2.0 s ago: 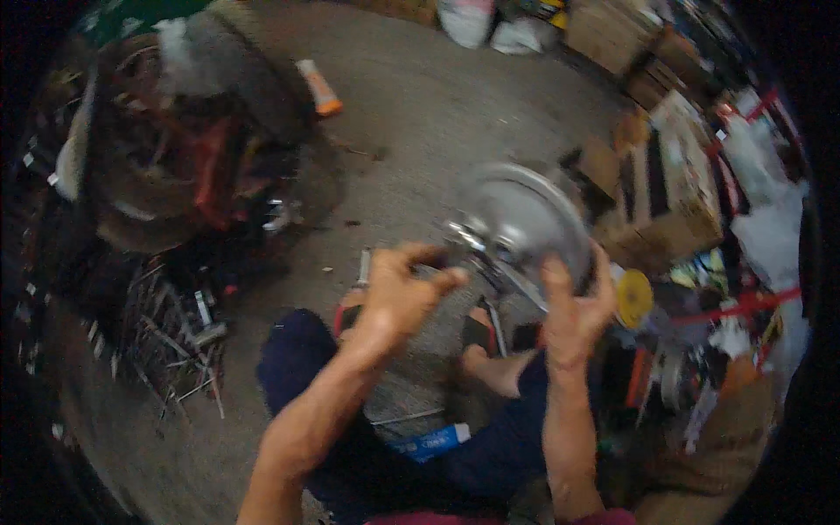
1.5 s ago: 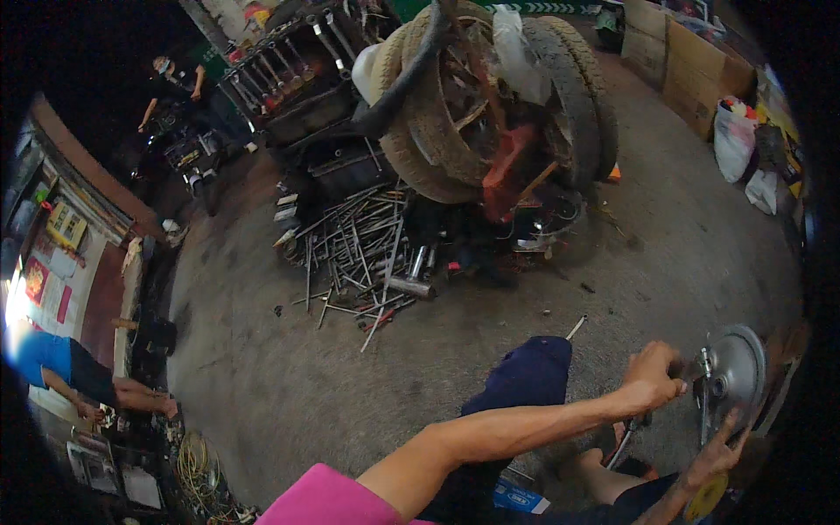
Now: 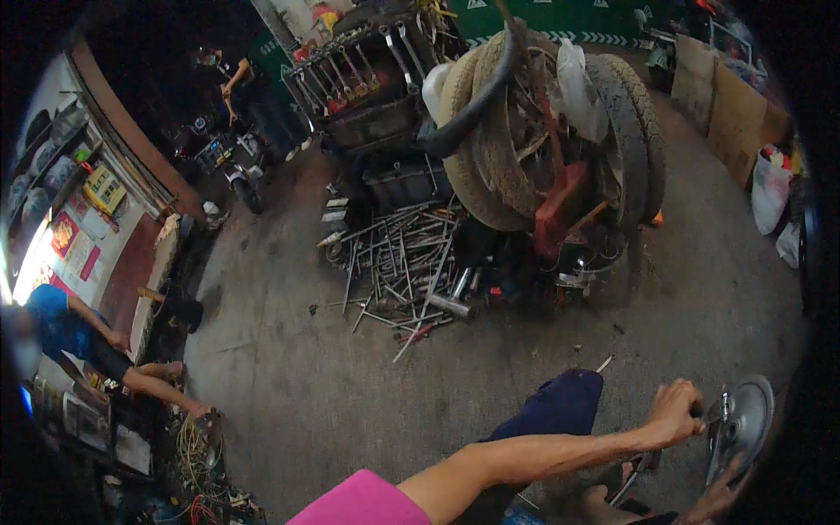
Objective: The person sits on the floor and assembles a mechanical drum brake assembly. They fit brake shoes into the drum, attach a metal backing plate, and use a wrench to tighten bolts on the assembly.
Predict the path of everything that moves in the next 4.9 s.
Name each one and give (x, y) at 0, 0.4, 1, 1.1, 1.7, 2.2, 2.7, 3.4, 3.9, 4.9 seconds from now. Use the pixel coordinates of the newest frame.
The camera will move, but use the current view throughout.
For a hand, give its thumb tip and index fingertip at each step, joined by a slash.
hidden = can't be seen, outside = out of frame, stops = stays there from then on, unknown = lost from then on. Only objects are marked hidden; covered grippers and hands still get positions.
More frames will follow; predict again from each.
left hand: (692, 427)/(692, 410) (693, 428)/(692, 414) (691, 429)/(692, 406) (696, 429)/(695, 411) (697, 434)/(703, 410) (701, 429)/(709, 407) (701, 427)/(712, 404) (700, 430)/(708, 407) (697, 443)/(709, 406) (688, 478)/(697, 402)

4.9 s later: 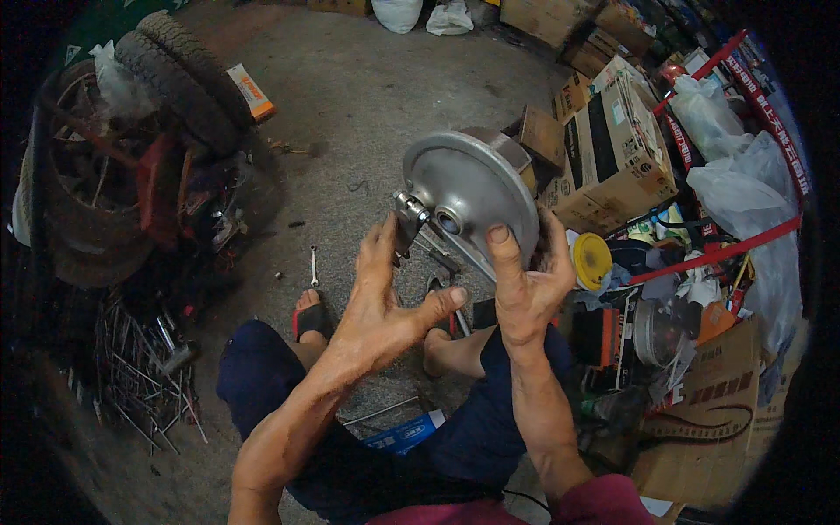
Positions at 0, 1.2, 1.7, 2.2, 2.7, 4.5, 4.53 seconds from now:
right hand: (493, 229)/(523, 204) (501, 225)/(535, 201) stops

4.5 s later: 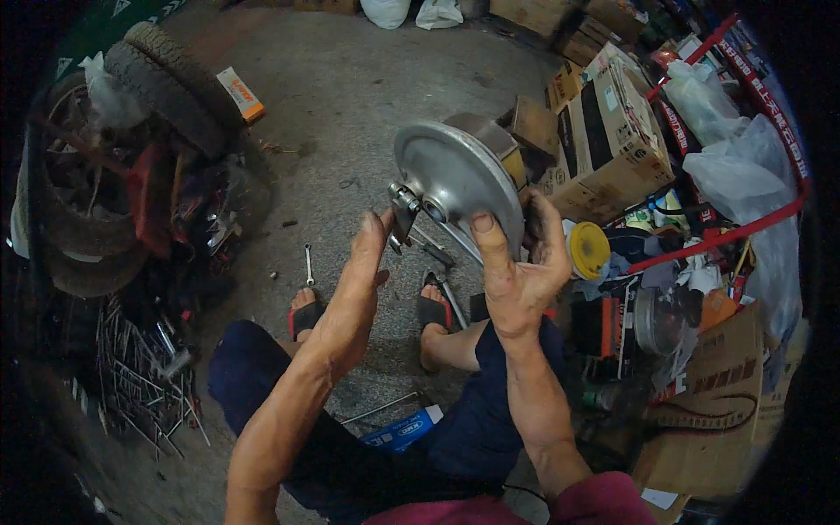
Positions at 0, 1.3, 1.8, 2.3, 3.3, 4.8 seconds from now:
silver drum brake backing plate with lever arm: (459, 189) (464, 186) (471, 184) (459, 193) (424, 211) (429, 202)
left hand: (362, 216)/(387, 218) (341, 212)/(392, 214) (359, 224)/(394, 219) (413, 269)/(392, 208) (428, 266)/(395, 230) (336, 198)/(383, 206)
right hand: (479, 216)/(517, 191) (487, 211)/(519, 189) (498, 206)/(521, 189) (517, 194)/(493, 201) (484, 198)/(456, 214) (492, 197)/(468, 197)

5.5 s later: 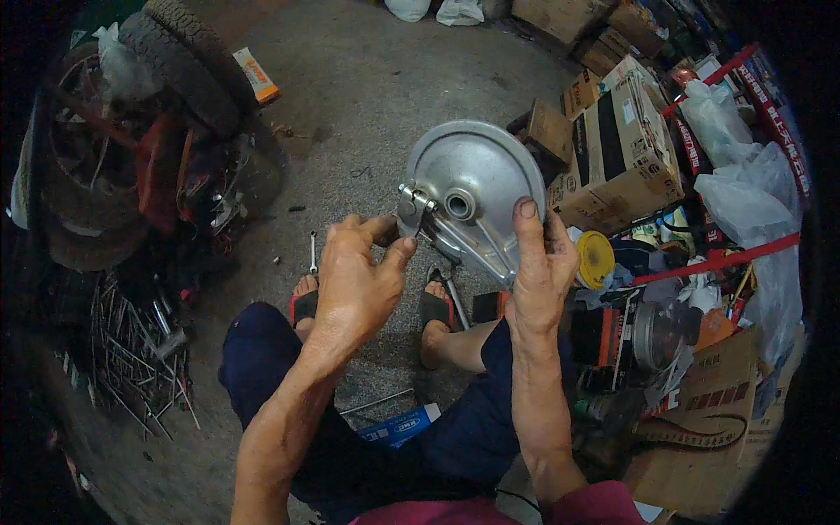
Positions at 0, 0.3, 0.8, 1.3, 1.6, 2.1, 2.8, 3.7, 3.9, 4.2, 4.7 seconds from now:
silver drum brake backing plate with lever arm: (474, 196) (475, 192) (476, 194) (494, 180) (486, 168) (493, 172) (461, 164) (386, 259) (386, 259) (388, 252) (382, 251)
left hand: (404, 245)/(392, 229) (409, 240)/(393, 229) (421, 236)/(405, 229) (433, 227)/(417, 220) (444, 217)/(427, 211) (430, 220)/(415, 217) (403, 215)/(383, 215) (368, 275)/(358, 282) (366, 277)/(357, 284) (374, 273)/(363, 281) (371, 275)/(367, 281)
right hand: (529, 204)/(514, 205) (527, 205)/(520, 199) (514, 215)/(521, 202) (532, 213)/(547, 192) (531, 189)/(540, 174) (539, 198)/(540, 186) (521, 170)/(503, 173) (407, 257)/(409, 276) (398, 266)/(411, 276) (398, 257)/(413, 262) (394, 255)/(408, 260)

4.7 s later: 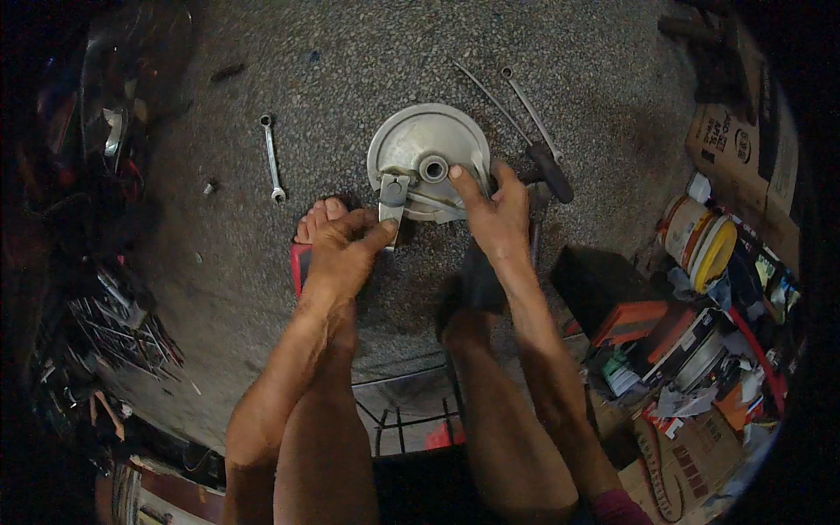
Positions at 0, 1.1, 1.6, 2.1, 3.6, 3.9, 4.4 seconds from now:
silver drum brake backing plate with lever arm: (428, 161) (424, 162) (424, 163) (422, 163) (407, 167) stops
left hand: (399, 228)/(390, 228) (364, 219)/(367, 210) (420, 268)/(368, 211) (436, 263)/(371, 215) (436, 275)/(370, 213) (435, 273)/(368, 213) (425, 284)/(356, 227)
right hand: (453, 171)/(476, 170) (525, 140)/(551, 129) (452, 209)/(488, 186) (441, 213)/(486, 190) (555, 144)/(569, 139) (556, 142)/(567, 139) (530, 139)/(545, 122)

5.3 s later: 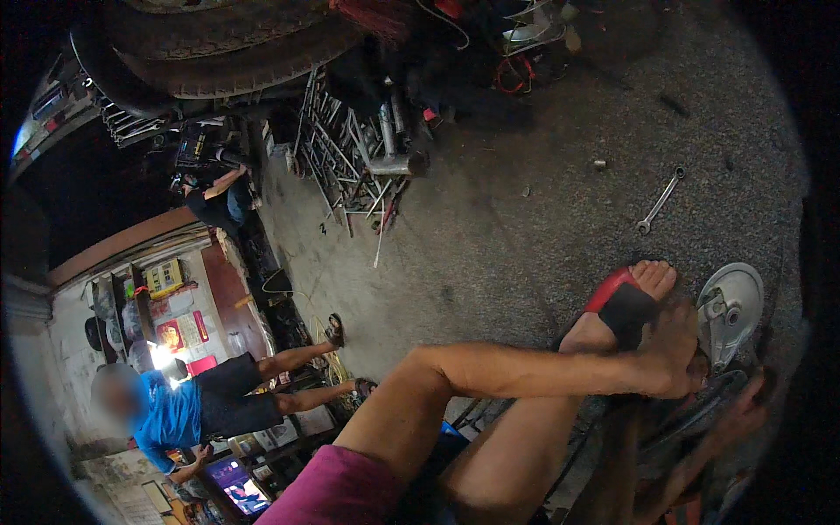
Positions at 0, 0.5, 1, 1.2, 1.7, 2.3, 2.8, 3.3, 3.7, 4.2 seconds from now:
long combination wrench: (755, 359) (739, 400) (733, 376) (732, 366) (732, 359) (727, 368) (737, 343) (730, 345) stops
left hand: (701, 370)/(688, 309) (671, 381)/(671, 304) (680, 367)/(673, 300) (680, 367)/(677, 297) (673, 321)/(672, 300) (693, 312)/(686, 330) (703, 304)/(682, 333) (704, 301)/(678, 338) (703, 301)/(680, 336) (706, 313)/(676, 353)
right hand: (764, 374)/(773, 369) (739, 385)/(742, 376) (729, 350)/(732, 344) (727, 342)/(729, 336) (724, 334)/(727, 328) (724, 352)/(723, 335) (719, 370)/(730, 359) (718, 375)/(720, 360) (711, 378)/(719, 361) (722, 372)/(731, 369)

